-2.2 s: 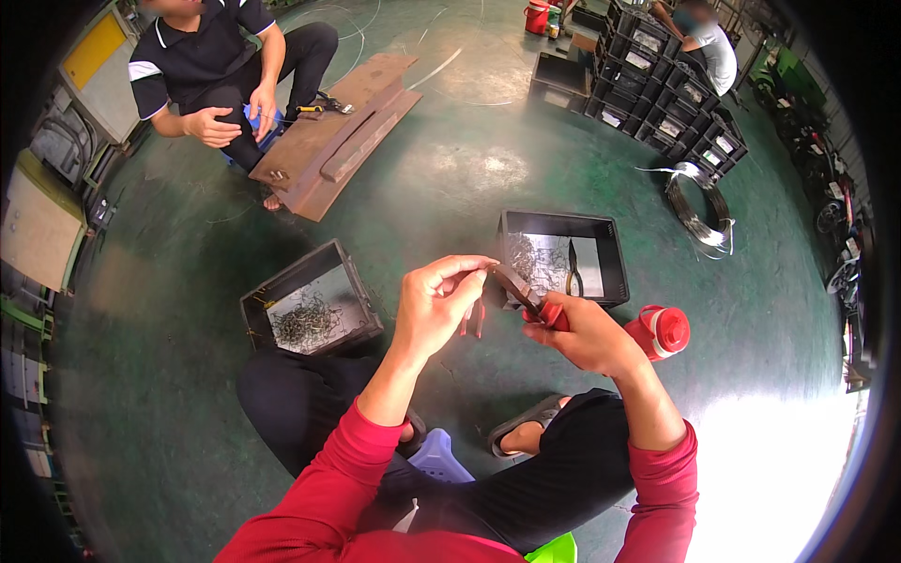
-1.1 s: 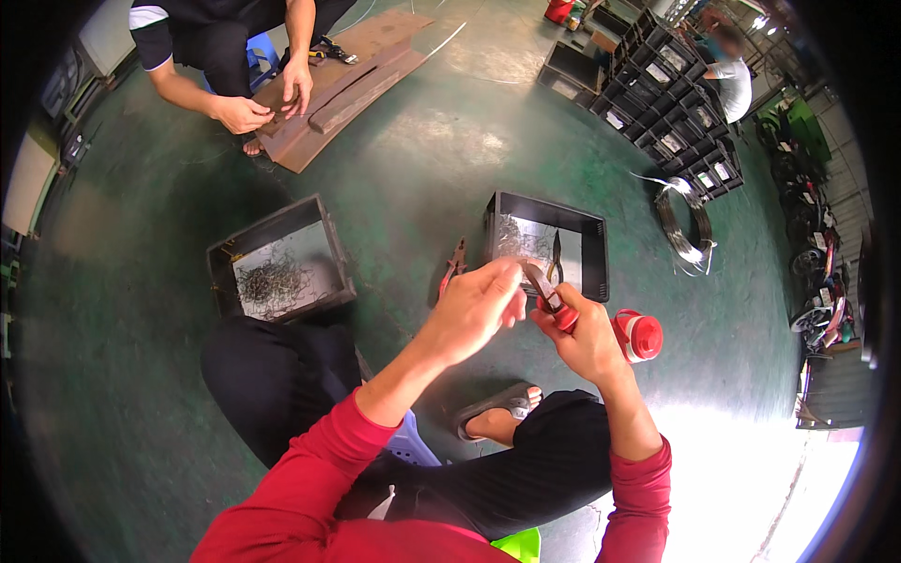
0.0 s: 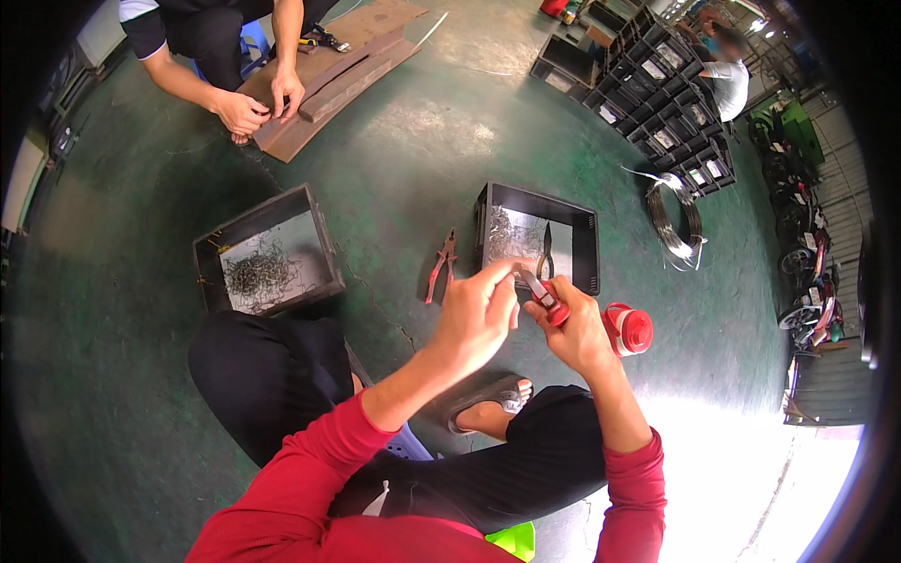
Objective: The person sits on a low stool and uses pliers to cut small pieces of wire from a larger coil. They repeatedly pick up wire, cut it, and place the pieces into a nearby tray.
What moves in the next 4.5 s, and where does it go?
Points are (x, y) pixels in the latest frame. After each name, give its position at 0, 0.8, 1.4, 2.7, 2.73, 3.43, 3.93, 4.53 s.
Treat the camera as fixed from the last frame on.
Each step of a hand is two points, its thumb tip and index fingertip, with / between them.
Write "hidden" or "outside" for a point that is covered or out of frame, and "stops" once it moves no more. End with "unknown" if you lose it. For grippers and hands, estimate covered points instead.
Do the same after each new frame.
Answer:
red-handled cutting pliers: (549, 301) (503, 303) (525, 296) (529, 297) (530, 295) (539, 370) (532, 365) (484, 330)
small bent wire piece: (518, 269) (467, 221) (472, 227) (497, 258) (498, 256) (502, 221) hidden hidden
left hand: (509, 278)/(532, 265) (457, 225)/(455, 213) (449, 214)/(458, 190) (484, 266)/(504, 254) (483, 266)/(505, 253) (497, 228)/(489, 225) (451, 223)/(448, 213) (446, 173)/(453, 167)
right hand: (529, 309)/(548, 302) (485, 306)/(471, 313) (498, 307)/(502, 305) (512, 305)/(528, 297) (512, 304)/(528, 296) (541, 376)/(544, 365) (538, 374)/(539, 361) (494, 342)/(490, 334)

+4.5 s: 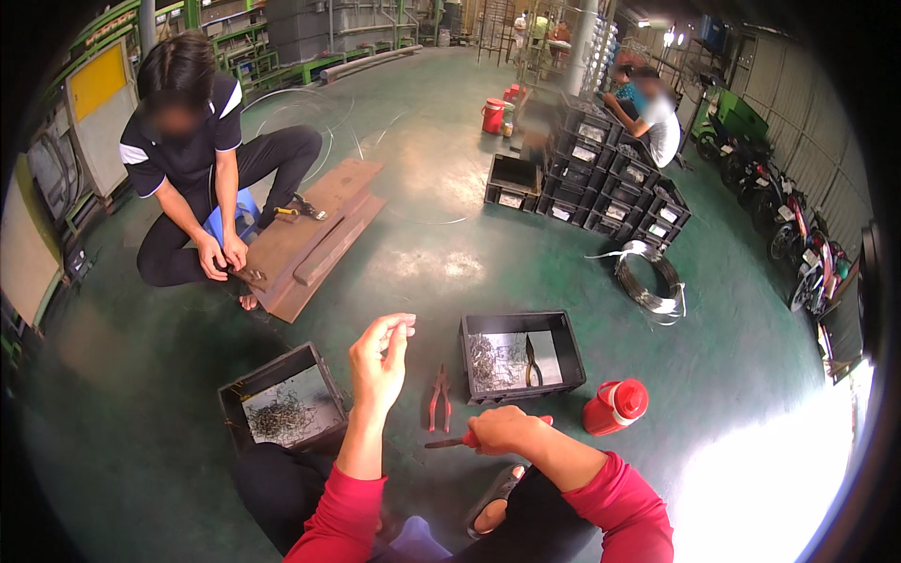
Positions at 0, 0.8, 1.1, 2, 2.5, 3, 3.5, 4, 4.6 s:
red-handled cutting pliers: (473, 439) (464, 428) (467, 427) (519, 433) (518, 438) (514, 435) (507, 440) (513, 446) (519, 455)
bunch of wire hooks: hidden hidden hidden (284, 420) (278, 402) (265, 390) (265, 419) (282, 411) (353, 375)
left hand: (402, 326)/(408, 319) (409, 361)/(409, 351) (406, 362)/(405, 352) (294, 426)/(290, 409) (276, 408)/(275, 398) (266, 398)/(263, 396) (267, 412)/(264, 413) (280, 409)/(278, 405) (352, 374)/(351, 366)
right hand: (483, 447)/(480, 441) (475, 440)/(467, 436) (480, 436)/(467, 435) (523, 447)/(520, 431) (523, 450)/(519, 435) (519, 448)/(514, 432) (513, 454)/(510, 437) (518, 459)/(516, 441) (525, 464)/(520, 447)

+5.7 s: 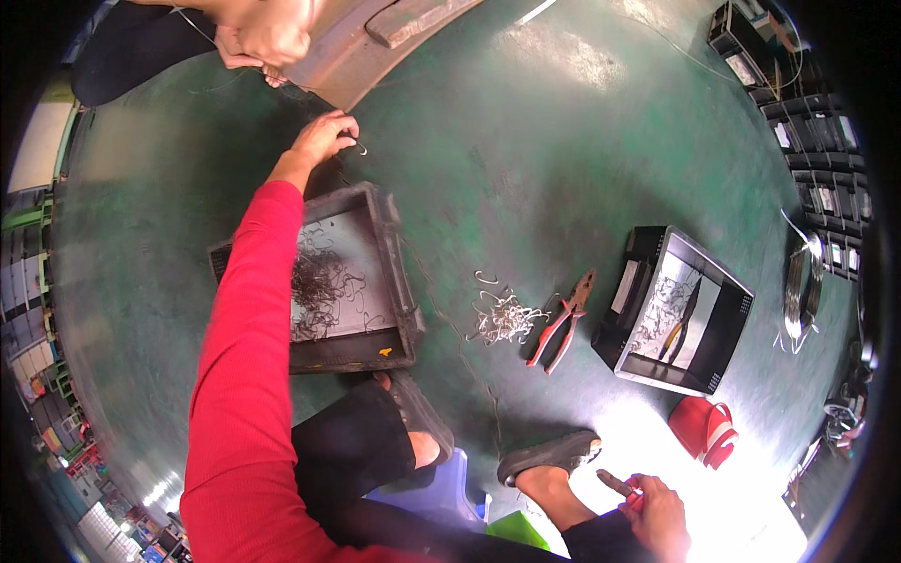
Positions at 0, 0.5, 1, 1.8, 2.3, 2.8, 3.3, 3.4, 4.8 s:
red-handled cutting pliers: (632, 495) (632, 507) (625, 537) (661, 525) outside outside outside outside (661, 561)
small bent wire piece: (359, 146) (470, 157) (469, 264) (573, 252) outside outside outside outside outside
left hand: (348, 144)/(349, 134) (452, 158)/(452, 148) (466, 248)/(465, 243) (568, 269)/(562, 252) outside outside outside outside outside
right hand: (623, 507)/(633, 483) (625, 517)/(634, 497) (622, 546)/(632, 527) (646, 538)/(664, 520) outside outside outside outside (634, 559)/(656, 557)

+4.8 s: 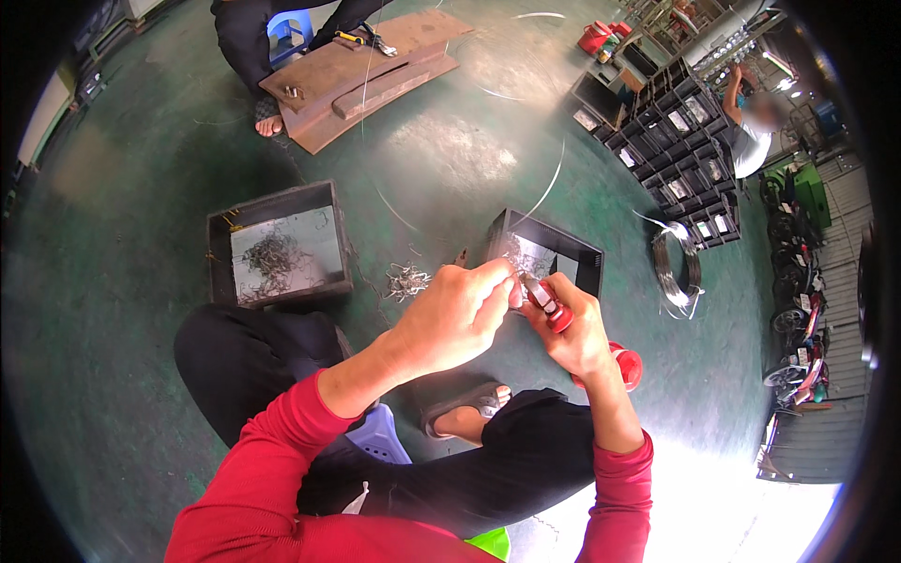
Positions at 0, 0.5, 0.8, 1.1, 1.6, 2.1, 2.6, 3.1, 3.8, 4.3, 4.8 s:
red-handled cutting pliers: (549, 304) (547, 305) (547, 303) (548, 303) (505, 307) (511, 304) (523, 296) (526, 289) (514, 304) (522, 297) (524, 302)
small bent wire piece: (518, 276) (518, 277) (516, 273) (508, 271) (486, 218) (488, 215) (493, 219) (498, 232) (491, 220) (494, 233) (479, 249)
left hand: (506, 283)/(508, 300) (508, 285)/(512, 301) (507, 283)/(513, 293) (488, 269)/(490, 265) (467, 219)/(466, 213) (468, 227)/(469, 219) (472, 226)/(480, 208) (475, 246)/(489, 219) (468, 234)/(479, 219) (469, 246)/(484, 228) (467, 238)/(486, 238)
right hand: (527, 310)/(541, 298) (528, 302)/(540, 293) (529, 309)/(540, 293) (536, 311)/(547, 298) (480, 317)/(463, 317) (488, 312)/(468, 315) (496, 308)/(494, 305) (506, 303)/(513, 293) (490, 317)/(492, 305) (500, 309)/(508, 304) (502, 313)/(513, 306)

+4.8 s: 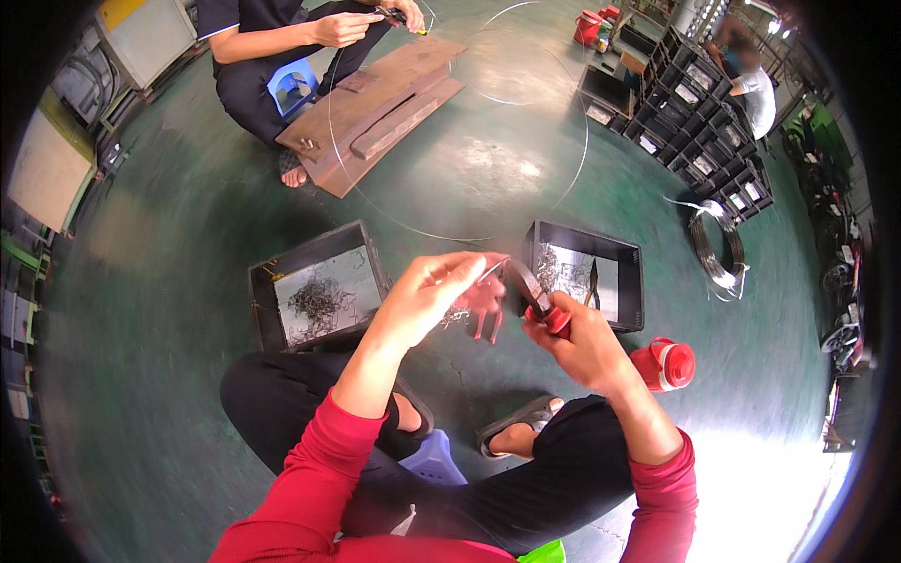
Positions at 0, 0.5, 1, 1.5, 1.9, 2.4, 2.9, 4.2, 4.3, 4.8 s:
red-handled cutting pliers: (548, 314) (545, 309) (549, 310) (544, 313) (551, 309) (542, 304) (550, 319) (528, 316) (528, 316) (529, 304)
small bent wire piece: (493, 269) (504, 270) (509, 271) (502, 276) (511, 278) (512, 274) (505, 300) (470, 257) (471, 259) (479, 261)
left hand: (475, 261)/(498, 258) (494, 284)/(516, 269) (501, 280)/(521, 270) (492, 282)/(515, 271) (500, 288)/(522, 270) (500, 289)/(518, 270) (498, 300)/(497, 293) (448, 246)/(459, 232) (442, 241)/(456, 228) (474, 269)/(493, 259)
right hand: (527, 328)/(539, 320) (535, 323)/(547, 312) (531, 329)/(541, 313) (528, 329)/(539, 315) (531, 320)/(545, 305) (528, 316)/(541, 299) (549, 326)/(558, 307) (504, 334)/(508, 330) (509, 333)/(514, 328) (518, 320)/(531, 310)

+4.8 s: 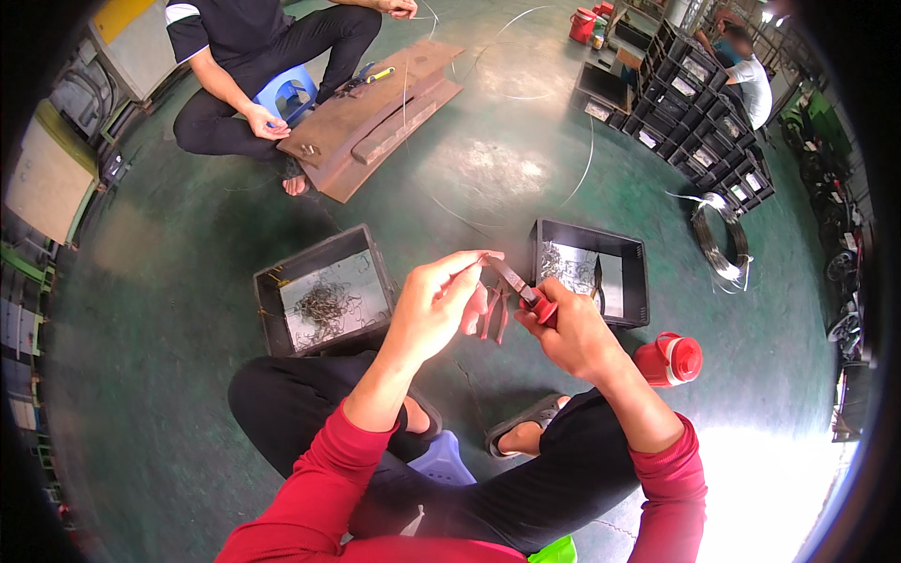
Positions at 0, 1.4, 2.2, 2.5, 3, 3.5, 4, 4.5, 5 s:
red-handled cutting pliers: (535, 300) (567, 292) (671, 327) (672, 341) (645, 310) (650, 314) (634, 312) (545, 330) (524, 329)
small bent wire piece: hidden hidden hidden hidden hidden (476, 293) (488, 263) (503, 243) (491, 250)
left hand: (479, 266)/(497, 256) (468, 253)/(469, 241) (500, 228)/(501, 221) (437, 281)/(435, 275) (462, 259)/(458, 258) (478, 297)/(474, 293) (486, 262)/(482, 263) (478, 248)/(477, 244) (462, 257)/(459, 253)
right hand: (524, 317)/(538, 306) (553, 314)/(564, 303) (659, 335)/(668, 331) (661, 351)/(670, 344) (633, 323)/(641, 314) (637, 326)/(647, 318) (625, 327)/(633, 317) (524, 340)/(513, 343) (497, 341)/(491, 345)

